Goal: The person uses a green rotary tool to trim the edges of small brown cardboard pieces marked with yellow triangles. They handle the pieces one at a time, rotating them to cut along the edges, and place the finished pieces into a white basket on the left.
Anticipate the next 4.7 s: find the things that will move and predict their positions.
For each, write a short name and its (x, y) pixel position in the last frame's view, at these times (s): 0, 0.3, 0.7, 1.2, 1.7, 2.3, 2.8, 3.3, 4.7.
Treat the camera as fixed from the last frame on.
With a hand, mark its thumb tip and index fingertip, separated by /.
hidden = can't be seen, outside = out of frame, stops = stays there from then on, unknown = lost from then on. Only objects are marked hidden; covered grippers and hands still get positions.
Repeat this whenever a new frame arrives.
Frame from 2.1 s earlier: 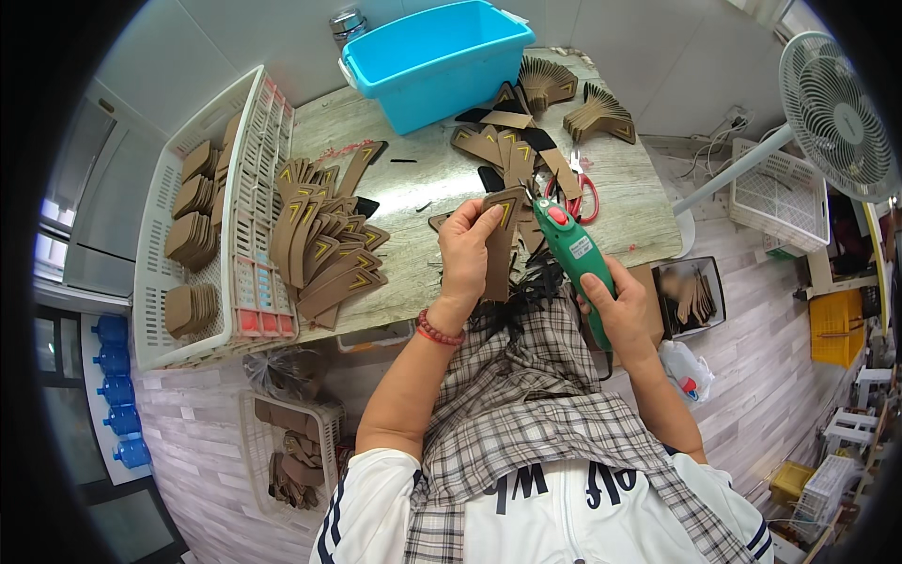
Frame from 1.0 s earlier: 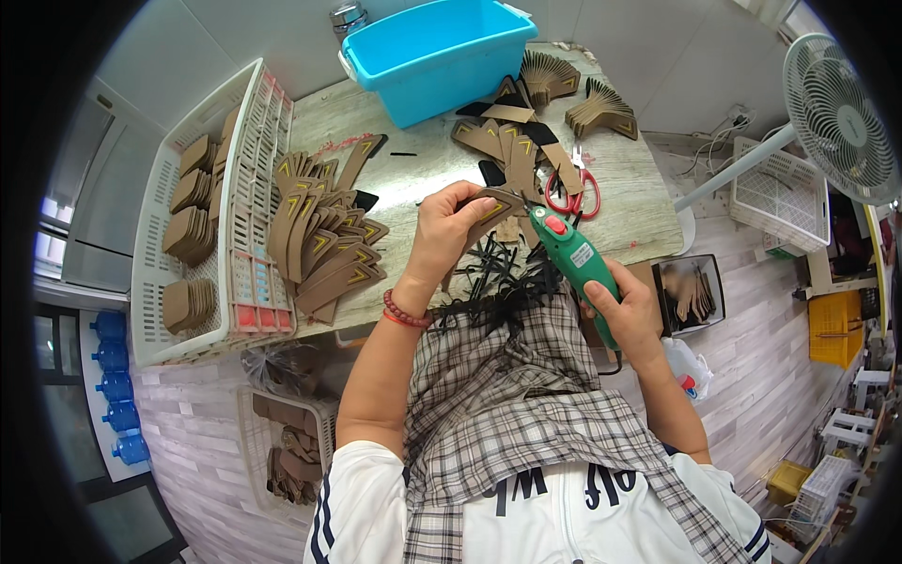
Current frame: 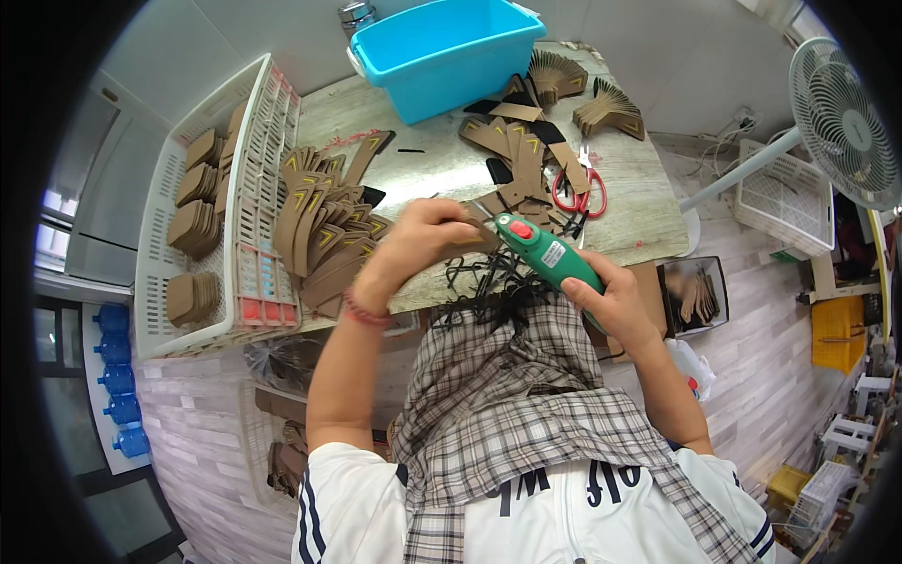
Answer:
green electric cutting tool: (550, 255) (584, 256) (586, 263) (558, 264) (557, 263) (567, 251) (562, 273) (558, 276) (559, 288)
brown piece with yellow chevron: (493, 204) (493, 204) (467, 232) (484, 223) (502, 224) (524, 264) (482, 279) (472, 272) (463, 261)
left hand: (464, 229)/(465, 230) (358, 189)/(349, 167) (450, 234)/(447, 226) (451, 206)/(449, 196) (472, 198)/(470, 190) (500, 222)/(499, 215) (473, 241)/(475, 233) (476, 241)/(475, 235) (477, 248)/(462, 236)
right hand: (570, 284)/(570, 259) (594, 283)/(592, 267) (595, 288)/(593, 274) (567, 290)/(568, 270) (567, 290)/(567, 272) (576, 279)/(575, 262) (569, 299)/(572, 280) (568, 302)/(569, 283) (571, 316)/(571, 291)

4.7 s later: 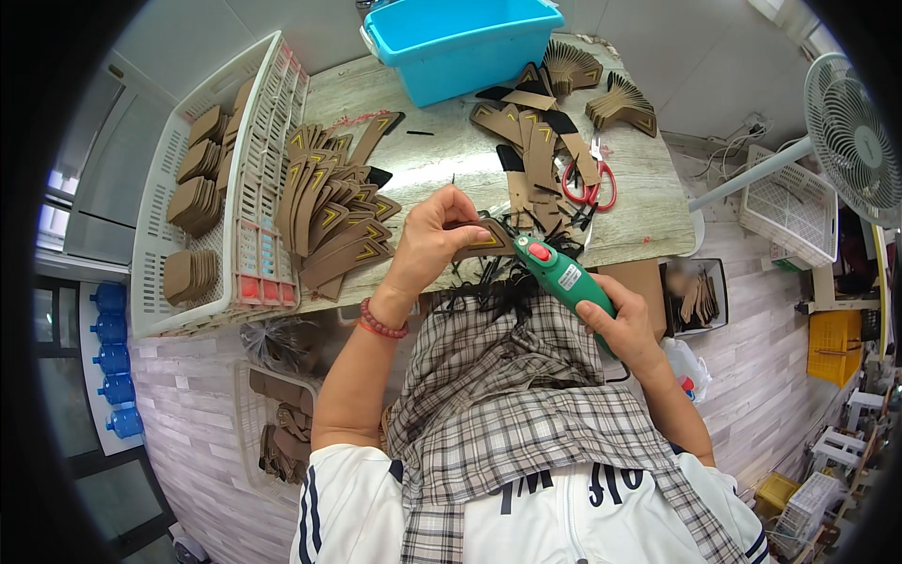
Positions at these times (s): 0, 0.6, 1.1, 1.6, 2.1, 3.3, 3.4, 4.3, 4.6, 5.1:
green electric cutting tool: (567, 278) (574, 258) (570, 265) (567, 267) (567, 267) (600, 262) (601, 258) (572, 240) (576, 238) (582, 240)
brown piece with yellow chevron: (474, 244) (444, 216) (502, 195) (471, 182) (467, 184) (302, 183) stops
brown piece with yellow chevron: hidden hidden hidden hidden hidden hidden (529, 150) (519, 199) (533, 215) (517, 230)
left hand: (486, 233)/(471, 220) (454, 197)/(454, 180) (476, 228)/(478, 221) (497, 214)/(499, 207) (501, 213)/(501, 206) (534, 144)/(530, 125) (524, 150)/(521, 133) (503, 184)/(503, 182) (520, 199)/(521, 198) (510, 204)/(515, 199)
right hand: (578, 307)/(578, 282) (582, 286)/(580, 266) (579, 292)/(579, 274) (575, 296)/(577, 277) (575, 294)/(578, 275) (605, 284)/(604, 274) (605, 281)/(604, 271) (577, 269)/(579, 254) (582, 265)/(583, 251) (587, 267)/(587, 252)

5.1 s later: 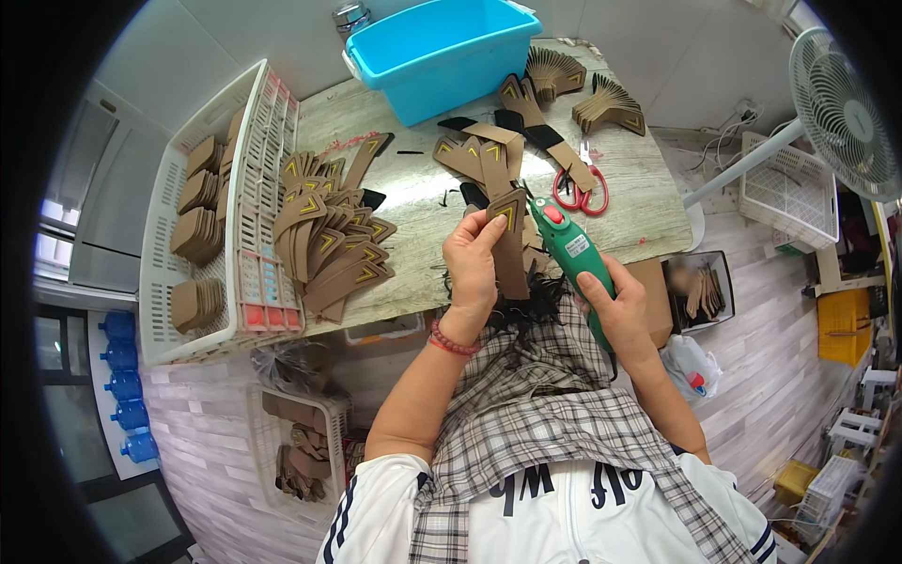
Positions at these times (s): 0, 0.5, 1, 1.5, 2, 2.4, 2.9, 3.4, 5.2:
green electric cutting tool: (574, 248) (572, 255) (571, 268) (559, 264) (582, 255) (566, 264) (551, 265) (559, 257) (560, 276)
brown piece with yellow chevron: (509, 243) (484, 234) (471, 229) (475, 248) (290, 212) stops
brown piece with yellow chevron: hidden hidden hidden hidden (485, 231) (478, 228) (491, 224) (515, 239) (468, 242)
left hand: (500, 218)/(505, 212) (482, 211)/(488, 209) (474, 216)/(473, 214) (486, 234)/(483, 236) (429, 214)/(404, 205) (472, 226)/(461, 225) (470, 205)/(472, 204) (501, 223)/(505, 225) (477, 234)/(477, 231)
right hand: (580, 275)/(580, 259) (581, 285)/(581, 263) (582, 296)/(584, 271) (573, 293)/(573, 266) (593, 281)/(590, 266) (574, 288)/(575, 274) (561, 294)/(566, 273) (568, 286)/(570, 266) (574, 301)/(573, 281)

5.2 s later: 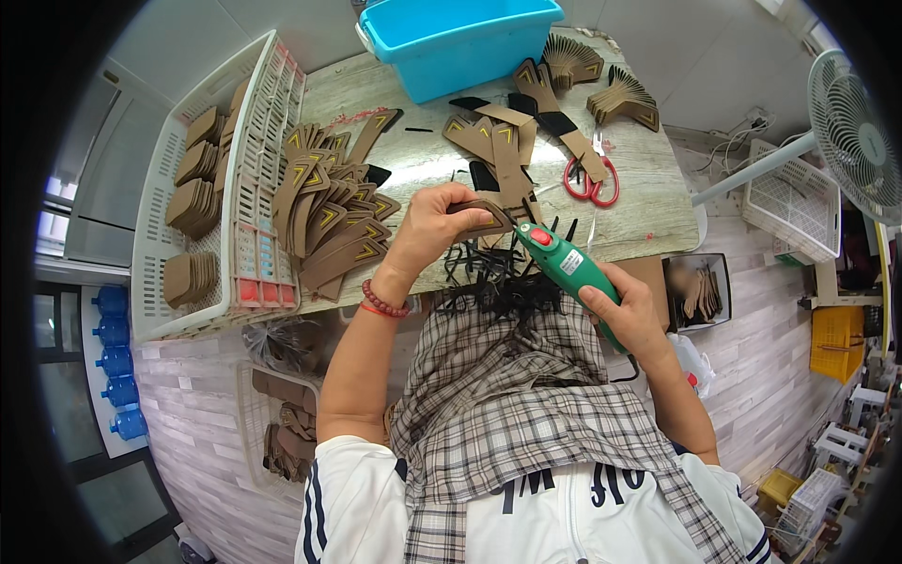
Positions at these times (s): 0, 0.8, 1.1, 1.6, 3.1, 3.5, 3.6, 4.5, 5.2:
green electric cutting tool: (568, 265) (582, 258) (585, 254) (569, 239) (584, 245) (585, 257) (582, 260) (596, 248) (579, 250)
brown piece with yellow chevron: (476, 224) (366, 212) (318, 209) stops
brown piece with yellow chevron: (509, 166) (509, 166) (513, 173) (513, 195) (498, 228) (491, 217) (492, 217) (336, 181) (288, 199)
brown piece with yellow chevron: hidden hidden hidden hidden (472, 151) (472, 151) (472, 151) (472, 151) (451, 145)
left hand: (486, 216)/(485, 214) (371, 134)/(348, 124) (505, 145)/(494, 134) (486, 168)/(488, 165) (508, 195)/(511, 193) (502, 202)/(503, 201) (500, 208)/(500, 205) (356, 164)/(359, 161) (453, 129)/(446, 125)
right hand: (582, 292)/(580, 271) (592, 284)/(590, 269) (595, 277)/(593, 267) (577, 267)/(579, 252) (593, 275)/(591, 257) (595, 288)/(596, 262) (595, 292)/(595, 266) (602, 276)/(600, 258) (589, 274)/(587, 261)

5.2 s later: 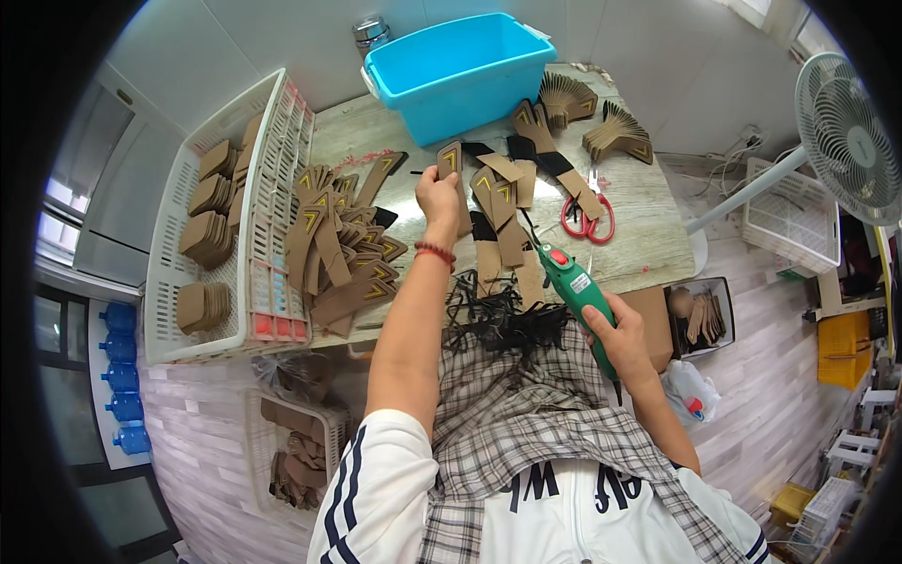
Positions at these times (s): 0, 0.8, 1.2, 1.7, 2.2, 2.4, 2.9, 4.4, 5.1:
green electric cutting tool: (576, 286) (572, 269) (577, 266) (580, 269) (581, 280) (582, 284) (579, 295) (574, 273) (573, 272)
brown piece with yellow chevron: (455, 186) (520, 226) (539, 256) (512, 262) (490, 257) (488, 253) (490, 262) (310, 233) (310, 233)
brown piece with yellow chevron: hidden hidden (505, 203) (505, 203) (505, 203) (505, 203) (505, 203) (510, 232) (534, 253)
left hand: (456, 171)/(449, 167) (506, 207)/(500, 206) (524, 232)/(520, 231) (510, 232)/(513, 230) (499, 233)/(502, 231) (499, 234)/(500, 234) (503, 252)/(501, 251) (496, 213)/(495, 207) (521, 233)/(521, 231)
right hand: (586, 309)/(585, 297) (578, 296)/(579, 279) (583, 293)/(583, 277) (587, 297)/(586, 282) (590, 308)/(590, 288) (592, 313)/(593, 292) (590, 323)/(592, 297) (581, 298)/(580, 289) (579, 299)/(580, 283)

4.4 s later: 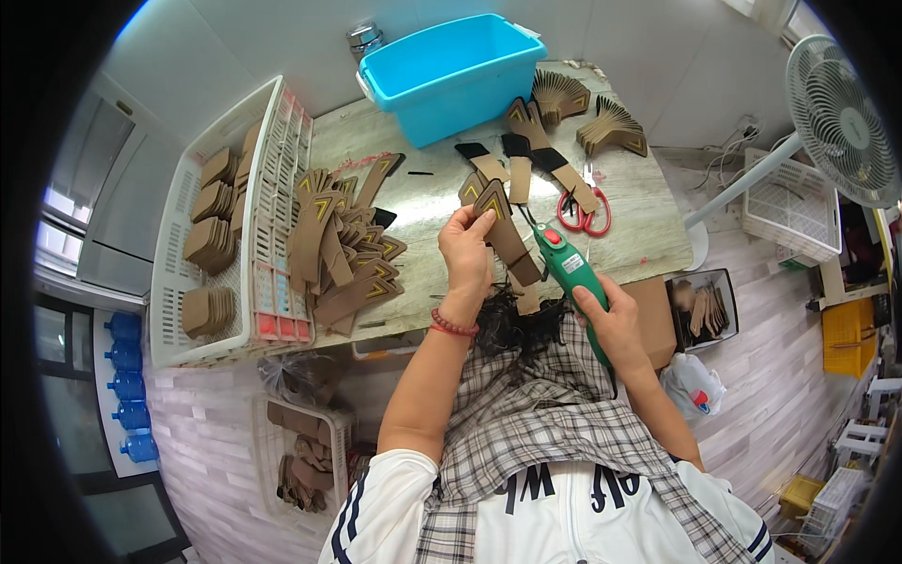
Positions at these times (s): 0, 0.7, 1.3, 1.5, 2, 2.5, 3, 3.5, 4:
green electric cutting tool: (569, 266) (568, 265) (574, 269) (574, 271) (580, 279) (580, 287) (570, 277) (577, 278) (562, 259)
brown piece with yellow chevron: (505, 228) (529, 248) (504, 269) (494, 268) (486, 253) (487, 256) (425, 225) (303, 240) (303, 240)
brown piece with yellow chevron: (475, 196) (475, 196) (475, 196) (475, 196) (475, 196) (475, 196) (475, 196) (488, 215) (497, 229)
left hand: (491, 210)/(489, 204) (515, 229)/(516, 227) (504, 237)/(507, 233) (499, 234)/(503, 232) (498, 235)/(499, 233) (499, 246)/(498, 245) (431, 225)/(435, 224) (477, 204)/(455, 195) (483, 205)/(483, 202)
right hand: (577, 291)/(576, 282) (575, 292)/(577, 276) (582, 297)/(582, 280) (582, 299)/(583, 280) (589, 306)/(588, 285) (593, 314)/(592, 289) (583, 306)/(586, 282) (586, 302)/(587, 287) (570, 285)/(573, 272)

